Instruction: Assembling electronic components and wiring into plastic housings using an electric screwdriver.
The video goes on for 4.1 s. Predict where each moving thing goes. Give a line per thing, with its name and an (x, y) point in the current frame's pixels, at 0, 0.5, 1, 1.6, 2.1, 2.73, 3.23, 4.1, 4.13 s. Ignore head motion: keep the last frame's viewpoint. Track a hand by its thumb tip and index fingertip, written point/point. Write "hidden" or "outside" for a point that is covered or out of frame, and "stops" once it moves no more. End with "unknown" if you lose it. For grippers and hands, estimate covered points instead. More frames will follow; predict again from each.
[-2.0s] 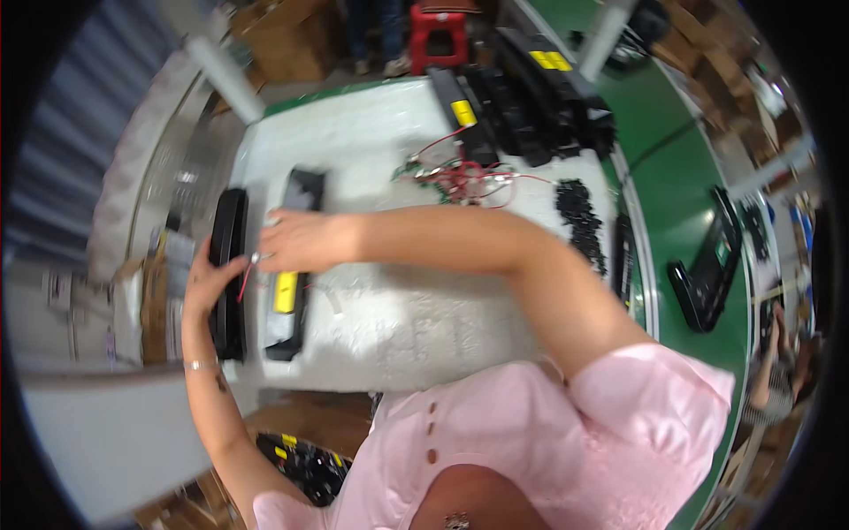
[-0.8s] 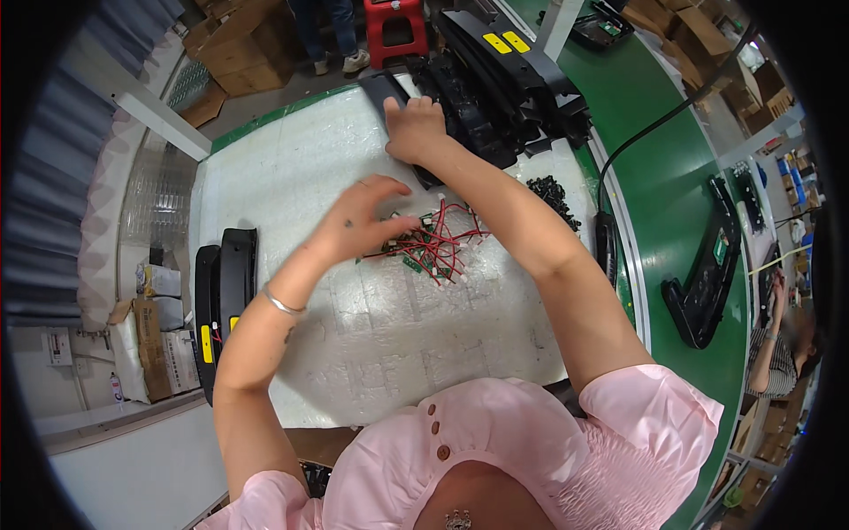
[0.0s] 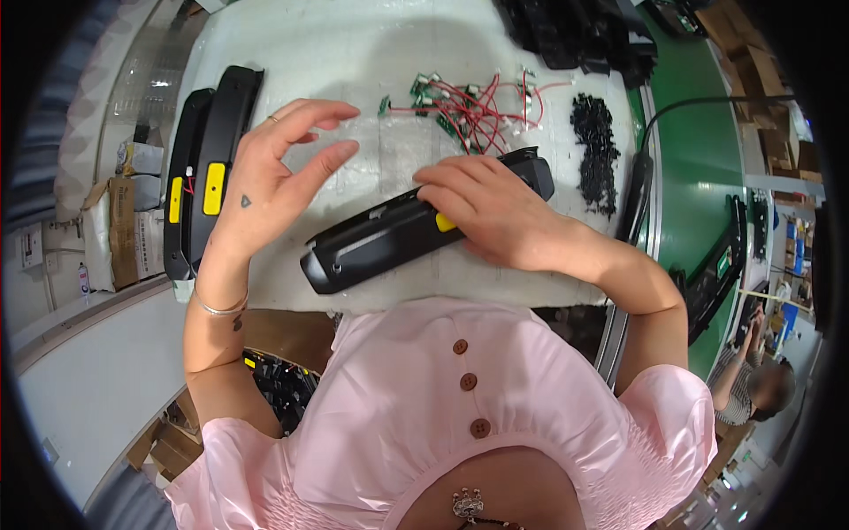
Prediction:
curved black plastic housing: (424, 225) (547, 236) (430, 175) (396, 221) (435, 265) (438, 273) stops
curved black plastic housing: (431, 201) (412, 214) (443, 214) (576, 200) (412, 207) (441, 230) stops
curved black plastic housing: hidden hidden hidden hidden hidden hidden (414, 24) (329, 69) (358, 73)
curved black plastic housing: hidden hidden hidden hidden hidden outside (464, 18) (494, 53) (497, 67)
left hand: (347, 145)/(350, 113) (448, 294)/(469, 213) (359, 248)/(340, 183) (336, 269)/(320, 219) (400, 297)/(399, 251) (408, 284)/(412, 199) (400, 5)/(388, 9) (312, 42)/(343, 22) (323, 60)/(357, 41)
right hand: (466, 214)/(430, 187) (477, 291)/(487, 210) (431, 260)/(427, 230) (577, 234)/(577, 229) (478, 196)/(464, 196) (477, 23)/(495, 15) (480, 5)/(490, 2) (485, 34)/(474, 40) (485, 48)/(473, 45)

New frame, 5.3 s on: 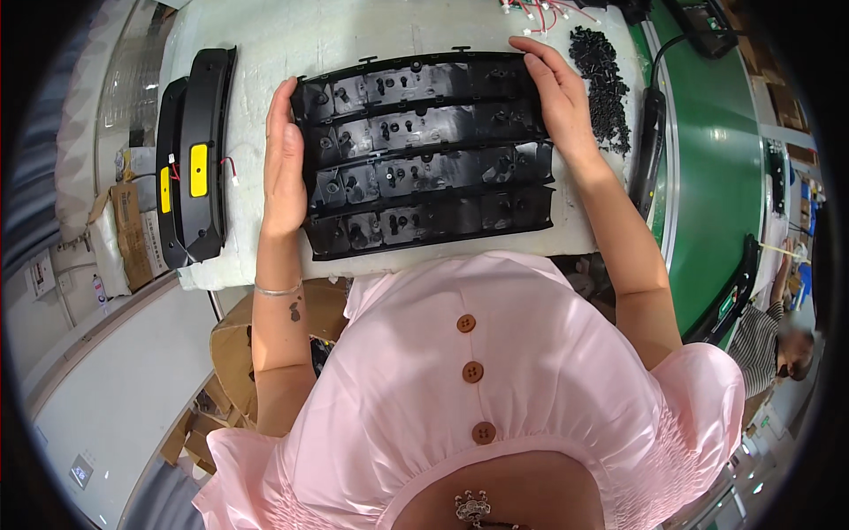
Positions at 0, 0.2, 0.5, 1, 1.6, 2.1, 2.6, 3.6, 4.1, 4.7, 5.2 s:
left hand: (297, 134)/(287, 93) (292, 141)/(284, 101) (312, 100)/(298, 69) (572, 80)/(574, 75) (393, 69)/(389, 60) (382, 101)/(381, 87) (446, 59)/(445, 49) (414, 97)/(414, 84) (387, 147)/(386, 136) (549, 39)/(551, 33) (560, 44)/(565, 34)
right hand: (529, 59)/(515, 45) (540, 73)/(525, 55) (658, 90)/(658, 71) (650, 144)/(662, 132) (654, 140)/(663, 131) (653, 140)/(662, 130) (646, 141)/(657, 131) (654, 141)/(663, 132) (654, 140)/(663, 130) (649, 144)/(659, 135) (645, 141)/(656, 132)

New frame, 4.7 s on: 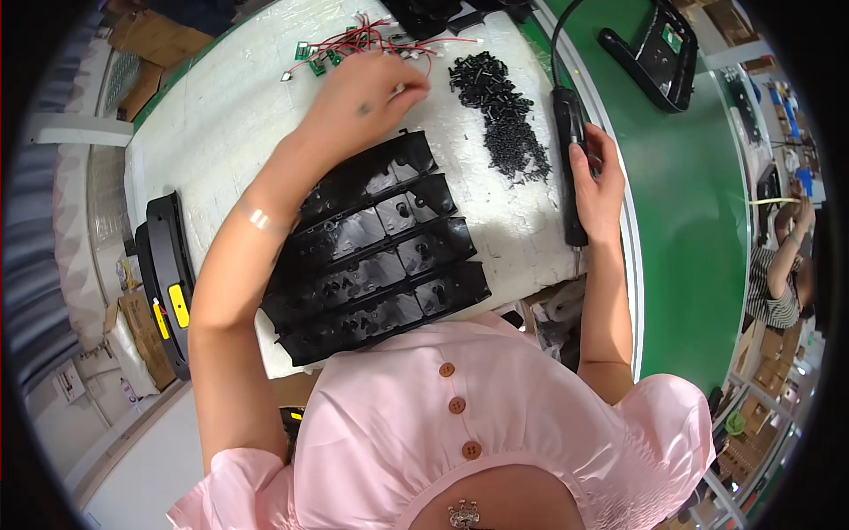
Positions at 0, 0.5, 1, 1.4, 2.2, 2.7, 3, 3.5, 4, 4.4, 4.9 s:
black electric screwdriver: (572, 166) (572, 166) (572, 166) (572, 166) (572, 166) (572, 166) (572, 166) (572, 166) (572, 166) (572, 165) (615, 175)
left hand: (419, 91)/(420, 82) (440, 85)/(443, 71) (316, 278)/(313, 260) (334, 293)/(332, 279) (334, 289)/(331, 280) (442, 63)/(443, 58) (436, 74)/(432, 70) (300, 284)/(301, 269) (353, 332)/(345, 324) (357, 322)/(349, 318) (346, 325)/(339, 317)
right hand: (574, 144)/(586, 127) (570, 143)/(582, 126) (580, 133)/(591, 117) (581, 134)/(592, 117) (585, 137)/(596, 122) (573, 146)/(586, 126) (569, 147)/(583, 129) (577, 129)/(590, 114) (581, 127)/(593, 112) (566, 133)/(598, 112) (609, 158)/(612, 135)

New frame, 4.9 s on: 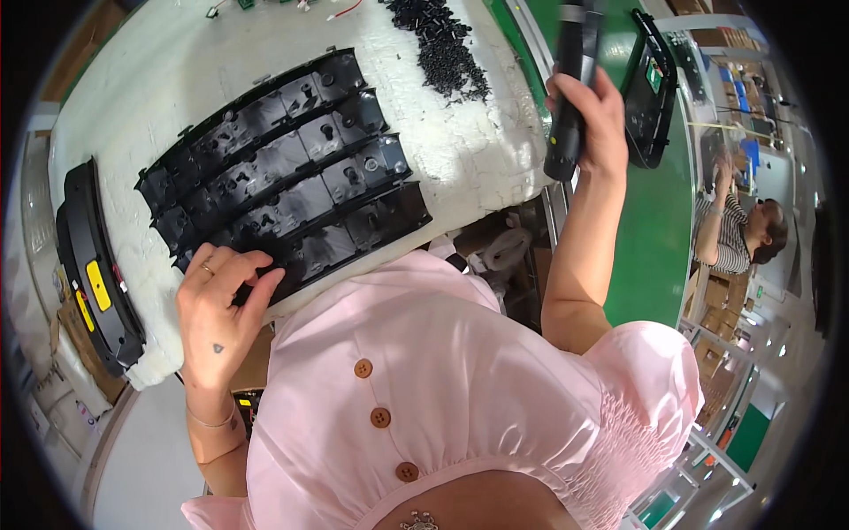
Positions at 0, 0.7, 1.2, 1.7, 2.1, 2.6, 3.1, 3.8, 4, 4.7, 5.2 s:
black electric screwdriver: (573, 86) outside (618, 26) (632, 62) (669, 123) (639, 111) (638, 129) (650, 94) (631, 63) (586, 173) (277, 393)
small green circuit board with red wire: hidden hidden hidden hidden hidden hidden hidden outside outside (172, 75) (282, 276)
left hand: (272, 271)/(263, 260) (304, 198)/(297, 178) (383, 99)/(377, 84) (380, 110)/(355, 91) (384, 119)/(366, 101) (376, 112)/(353, 87) (383, 117)/(364, 96) (238, 3)/(229, 11) outside (163, 65)/(168, 25) (278, 289)/(273, 284)
right hand: (563, 76)/(565, 59) outside unknown

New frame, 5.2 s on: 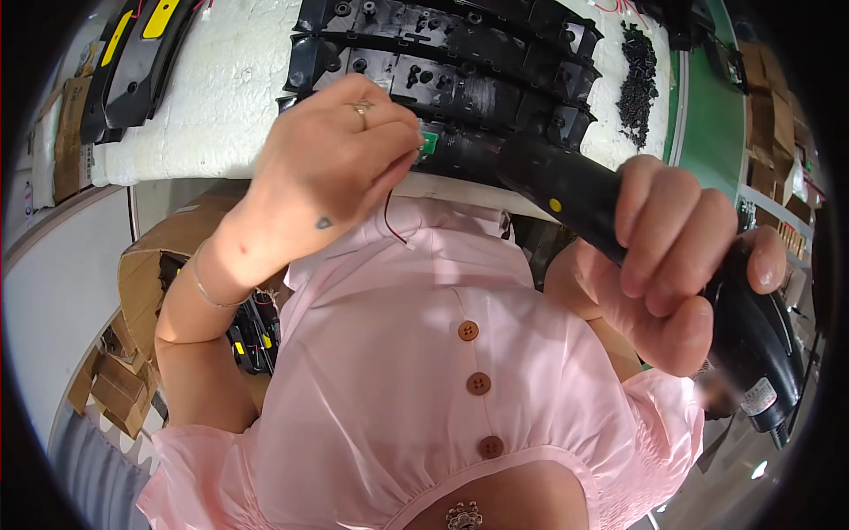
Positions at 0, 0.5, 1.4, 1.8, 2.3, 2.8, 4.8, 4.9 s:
black electric screwdriver: (657, 252) (616, 276) (545, 285) (575, 306) (748, 224) (729, 201) (594, 269) (588, 269)
small green circuit board with red wire: (426, 143) (428, 143) (428, 142) (431, 136) (453, 141) (459, 132) (427, 140) (426, 140)
left hand: (403, 154)/(410, 143) (388, 165)/(408, 149) (396, 166)/(399, 162) (391, 162)/(414, 139) (410, 151)/(423, 140) (413, 139)/(424, 115) (392, 142)/(403, 120) (393, 142)/(402, 121)
right hand: (690, 335)/(774, 281) (603, 354)/(733, 293) (473, 370)/(585, 354) (477, 311)/(554, 300) (749, 195)/(766, 193) (734, 175)/(747, 173) (545, 379)/(651, 358) (538, 375)/(649, 350)

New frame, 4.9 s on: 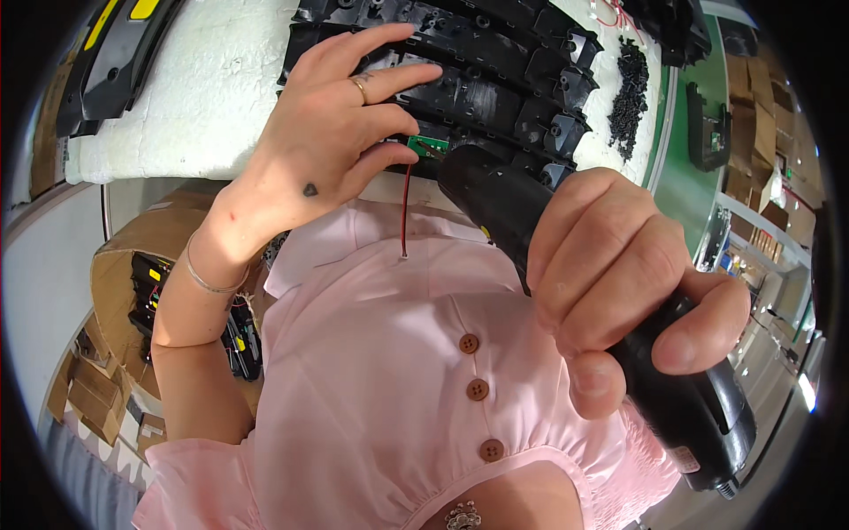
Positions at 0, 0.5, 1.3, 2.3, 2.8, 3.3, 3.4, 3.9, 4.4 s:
black electric screwdriver: (610, 298) (564, 299) (724, 215) (743, 280) (737, 293) (735, 276) (736, 283) (737, 288) (737, 299)
left hand: (389, 146)/(401, 125) (387, 144)/(398, 133) (377, 116)/(399, 84) (621, 146)/(622, 136) (639, 160)/(637, 148) (623, 163)/(629, 157) (616, 154)/(622, 148) (602, 143)/(607, 136) (581, 135)/(580, 131)
right hand: (558, 394)/(665, 372) (480, 384)/(605, 343) (734, 191)/(748, 187) (760, 323)/(788, 308) (763, 362)/(785, 349) (770, 342)/(787, 322) (767, 354)/(785, 338) (764, 364)/(790, 347) (743, 381)/(785, 365)

